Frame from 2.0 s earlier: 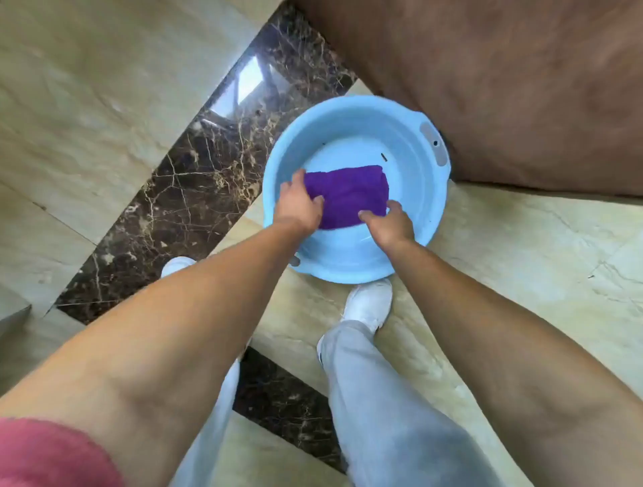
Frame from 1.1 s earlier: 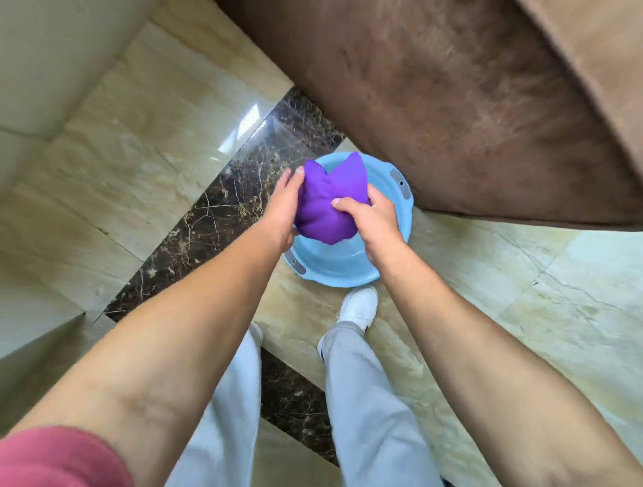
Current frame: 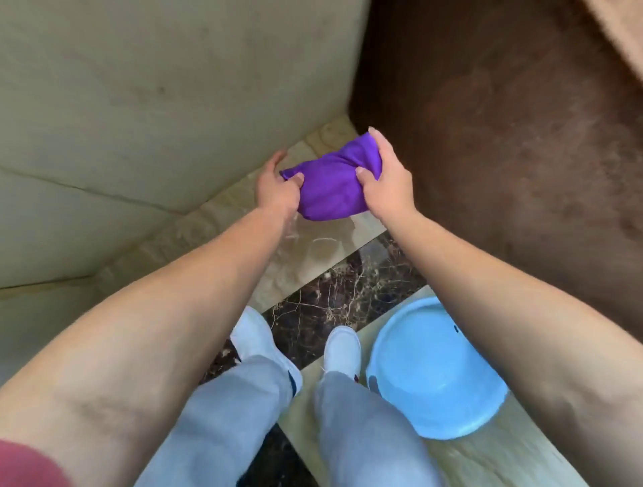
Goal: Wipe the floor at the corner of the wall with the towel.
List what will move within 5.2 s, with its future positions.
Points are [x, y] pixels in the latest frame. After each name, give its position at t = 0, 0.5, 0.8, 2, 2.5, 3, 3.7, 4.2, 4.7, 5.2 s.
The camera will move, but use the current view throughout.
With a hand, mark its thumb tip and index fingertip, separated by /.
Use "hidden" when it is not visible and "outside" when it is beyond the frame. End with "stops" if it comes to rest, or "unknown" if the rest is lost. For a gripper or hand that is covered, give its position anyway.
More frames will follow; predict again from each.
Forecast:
purple towel: [333, 182] [319, 156] [314, 149] [300, 150] [311, 147] [281, 166] [249, 187] [229, 201] [180, 237] [177, 232]
left hand: [301, 181]/[286, 159] [299, 161]/[291, 139] [302, 178]/[288, 155] [254, 247]/[222, 221] [237, 274]/[202, 244] [233, 276]/[200, 245] [234, 276]/[200, 245] [210, 290]/[173, 265] [196, 302]/[171, 275] [196, 316]/[156, 288]
right hand: [362, 173]/[371, 134] [336, 146]/[342, 122] [311, 164]/[317, 139] [283, 169]/[298, 149] [290, 163]/[308, 146] [277, 184]/[284, 162] [238, 203]/[247, 182] [230, 213]/[233, 191] [185, 246]/[188, 221] [176, 252]/[173, 233]

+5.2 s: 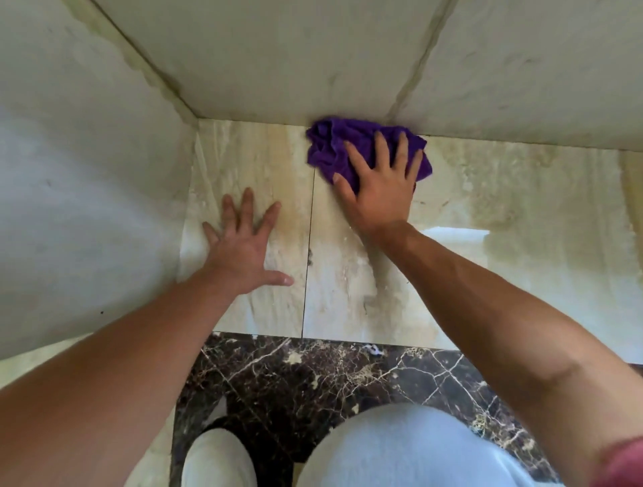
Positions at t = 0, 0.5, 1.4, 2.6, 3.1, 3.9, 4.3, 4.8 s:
purple towel: [362, 148] [364, 149] [310, 144] [226, 162] [208, 265] [137, 343] [67, 327] outside
left hand: [293, 279]/[273, 200] [278, 294]/[248, 224] [244, 380]/[224, 301] [208, 425]/[187, 345] [133, 456]/[79, 398] [105, 458]/[36, 410] [83, 462]/[29, 404] [39, 454]/outside
right hand: [338, 173]/[350, 146] [359, 178]/[367, 150] [281, 170]/[299, 140] [197, 192]/[205, 165] [194, 299]/[191, 270] [136, 372]/[122, 346] [61, 362]/[59, 333] outside

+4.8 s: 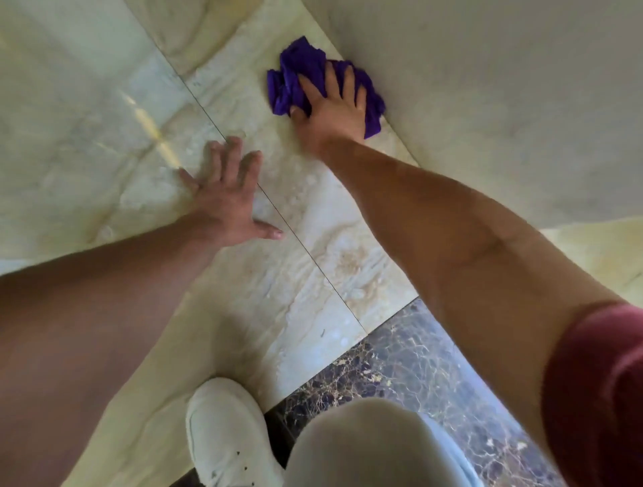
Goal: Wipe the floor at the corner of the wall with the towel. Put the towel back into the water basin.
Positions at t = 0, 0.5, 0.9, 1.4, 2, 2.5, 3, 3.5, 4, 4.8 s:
purple towel: [321, 86] [311, 88] [297, 44] outside [213, 11] outside outside outside [272, 36] [300, 37]
left hand: [282, 235]/[253, 153] [251, 226]/[239, 145] [224, 159]/[191, 71] [218, 158]/[194, 71] [188, 153]/[162, 67] [202, 153]/[161, 67] [201, 151]/[157, 64] [201, 151]/[162, 61] [200, 151]/[161, 62] outside/[230, 7]
right hand: [296, 106]/[303, 77] [298, 123]/[305, 84] [269, 70]/[287, 32] [251, 30]/outside [207, 48]/[191, 8] [139, 22]/outside [107, 17]/outside [257, 5]/outside [298, 70]/[284, 36] [317, 68]/[309, 21]

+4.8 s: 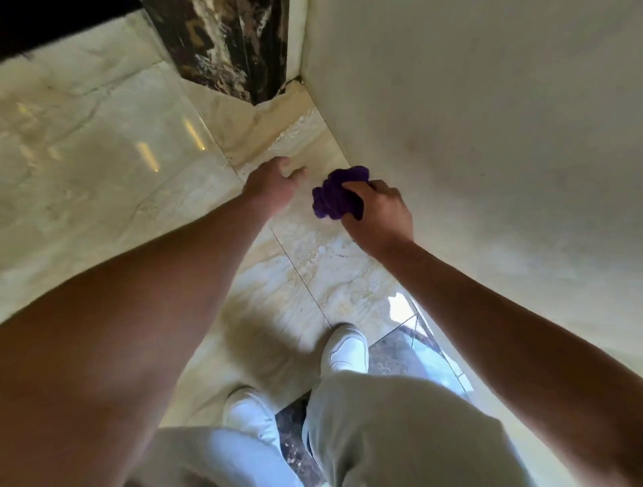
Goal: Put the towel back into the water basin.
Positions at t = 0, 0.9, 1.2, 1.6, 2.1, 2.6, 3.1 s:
purple towel: [341, 195] hidden hidden hidden hidden outside outside

